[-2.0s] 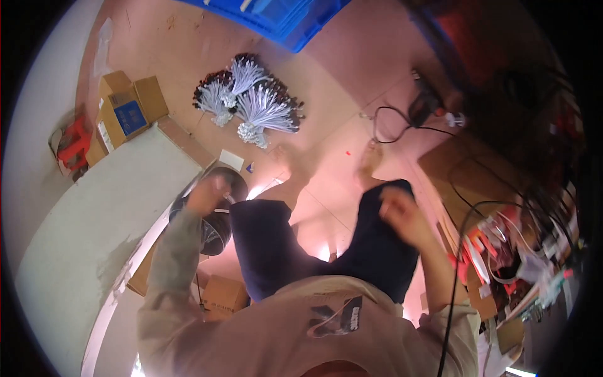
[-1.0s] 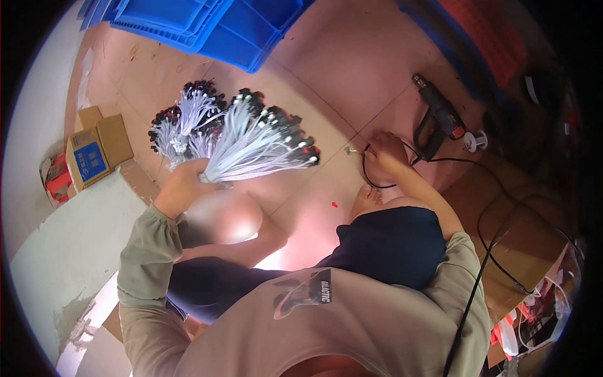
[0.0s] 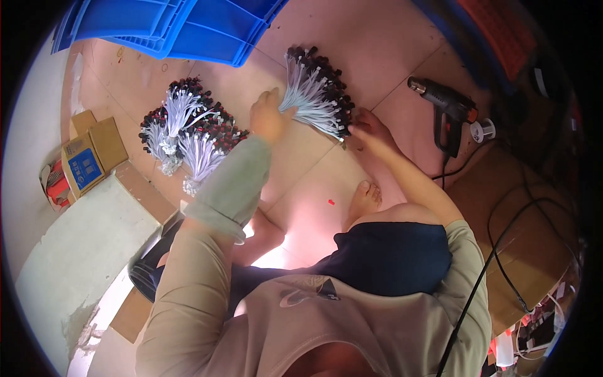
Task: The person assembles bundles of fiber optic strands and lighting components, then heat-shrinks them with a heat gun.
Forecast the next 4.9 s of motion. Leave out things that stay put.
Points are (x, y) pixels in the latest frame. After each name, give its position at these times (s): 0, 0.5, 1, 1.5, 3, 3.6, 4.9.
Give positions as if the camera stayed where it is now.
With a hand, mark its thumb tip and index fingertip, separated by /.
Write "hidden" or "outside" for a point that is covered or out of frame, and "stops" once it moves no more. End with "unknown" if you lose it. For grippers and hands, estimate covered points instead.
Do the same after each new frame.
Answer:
bundle of white wires with black and red ends: (311, 94) (327, 116) (359, 82) (355, 104) (345, 98) (345, 104) (333, 105)
left hand: (294, 111)/(280, 88) (317, 127)/(318, 128) (343, 86)/(341, 90) (316, 90)/(316, 93) (333, 113)/(331, 120) (315, 119)/(317, 121) (307, 134)/(303, 114)
right hand: (352, 131)/(358, 114) (384, 125)/(381, 120) (347, 99)/(333, 104) (362, 104)/(356, 101) (342, 119)/(339, 115) (354, 123)/(351, 119) (318, 137)/(310, 124)

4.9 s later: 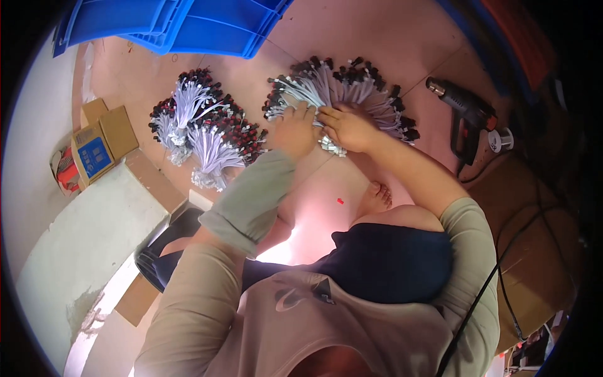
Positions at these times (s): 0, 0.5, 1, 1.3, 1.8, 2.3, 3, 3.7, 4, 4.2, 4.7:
left hand: (314, 129)/(309, 108) (307, 132)/(302, 111) (307, 123)/(314, 104) (301, 123)/(307, 110) (310, 121)/(305, 93) (340, 140)/(341, 117) (337, 137)/(349, 126) (332, 138)/(345, 120) (331, 139)/(344, 121) (333, 139)/(343, 119) (294, 127)/(297, 103)
right hand: (325, 133)/(316, 120) (332, 121)/(333, 102) (327, 119)/(318, 110) (329, 113)/(320, 98) (335, 119)/(325, 101) (372, 154)/(372, 143) (385, 140)/(385, 126) (383, 131)/(383, 125) (372, 127)/(371, 122) (378, 124)/(381, 122) (403, 134)/(403, 129)

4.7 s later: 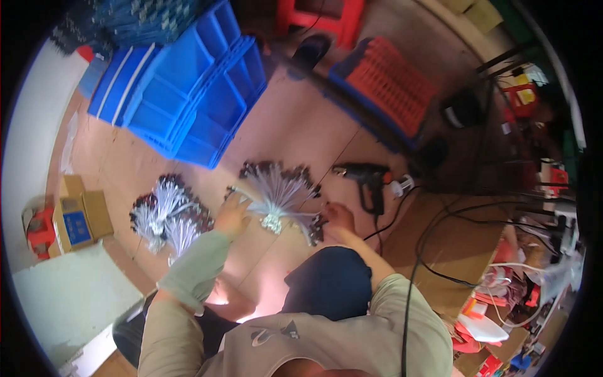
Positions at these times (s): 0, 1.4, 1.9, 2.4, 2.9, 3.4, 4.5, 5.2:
left hand: (248, 218)/(249, 201) outside/(101, 370) (189, 87)/(207, 2) outside/(152, 371) outside outside outside outside
right hand: (327, 210)/(327, 207) (530, 44)/(524, 45) (526, 36)/(522, 40) (514, 37)/(510, 52) (499, 43)/(498, 44) (507, 33)/(497, 32) outside outside

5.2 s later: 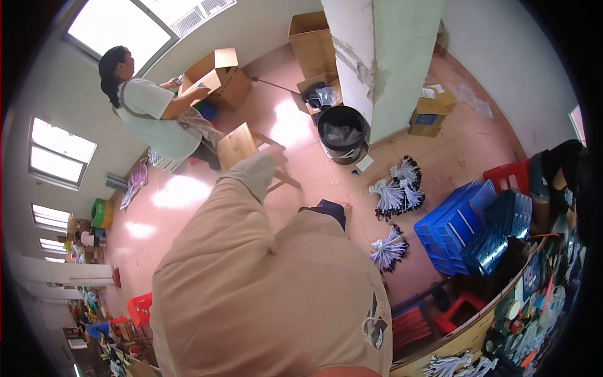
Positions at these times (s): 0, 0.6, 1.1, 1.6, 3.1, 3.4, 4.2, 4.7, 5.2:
left hand: (299, 166)/(298, 159) (317, 166)/(315, 167) (325, 154)/(326, 152) (317, 138)/(316, 139) (317, 148)/(319, 146) (337, 151)/(340, 150) (372, 188)/(373, 187) (361, 197)/(361, 196) (346, 194)/(342, 192)
right hand: (468, 320)/(467, 313) outside outside outside outside outside (314, 355)/(311, 349) (315, 261)/(312, 264) (301, 271)/(297, 269)

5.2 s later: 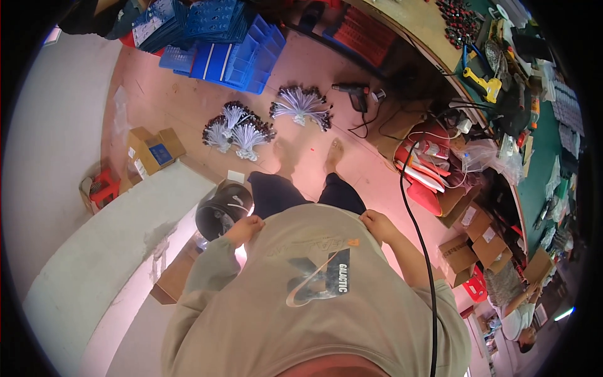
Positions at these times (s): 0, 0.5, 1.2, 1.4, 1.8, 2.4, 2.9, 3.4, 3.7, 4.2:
left hand: (261, 224)/(262, 228) (260, 249)/(265, 251) (310, 178)/(319, 174) (309, 171)/(320, 168) (314, 174)/(325, 172) (291, 141)/(289, 140) (297, 113)/(295, 106) (295, 113)/(293, 108) (296, 112)/(293, 107) (294, 110)/(292, 99)
right hand: (362, 217)/(363, 219) (349, 249)/(347, 253) (324, 191)/(326, 191) (325, 179)/(324, 181) (327, 182)/(325, 183) (331, 137)/(331, 133) (305, 108)/(300, 105) (304, 102)/(302, 99) (301, 102)/(298, 96) (300, 96)/(298, 88)

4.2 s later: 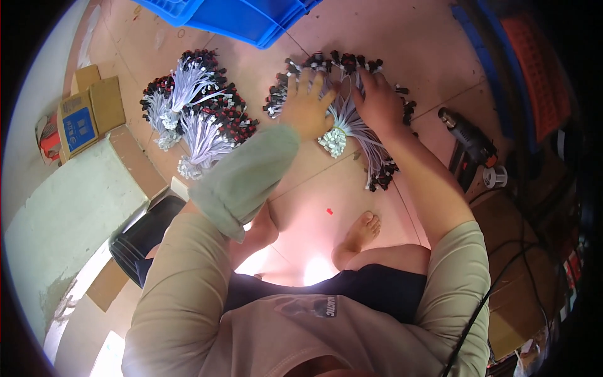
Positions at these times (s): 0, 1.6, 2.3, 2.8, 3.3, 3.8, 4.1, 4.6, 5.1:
left hand: (330, 114)/(335, 88) (325, 115)/(334, 111) (325, 122)/(332, 105) (316, 132)/(321, 116) (359, 156)/(368, 143) (347, 147)/(351, 135) (291, 82)/(284, 74) (282, 83)/(277, 75) (329, 152)/(339, 139)
right hand: (355, 89)/(361, 69) (342, 101)/(339, 87) (360, 95)/(360, 84) (342, 106)/(337, 89) (384, 127)/(382, 115) (375, 176)/(377, 164) (376, 169)/(379, 156) (375, 168)/(378, 155) (384, 164)/(387, 149)

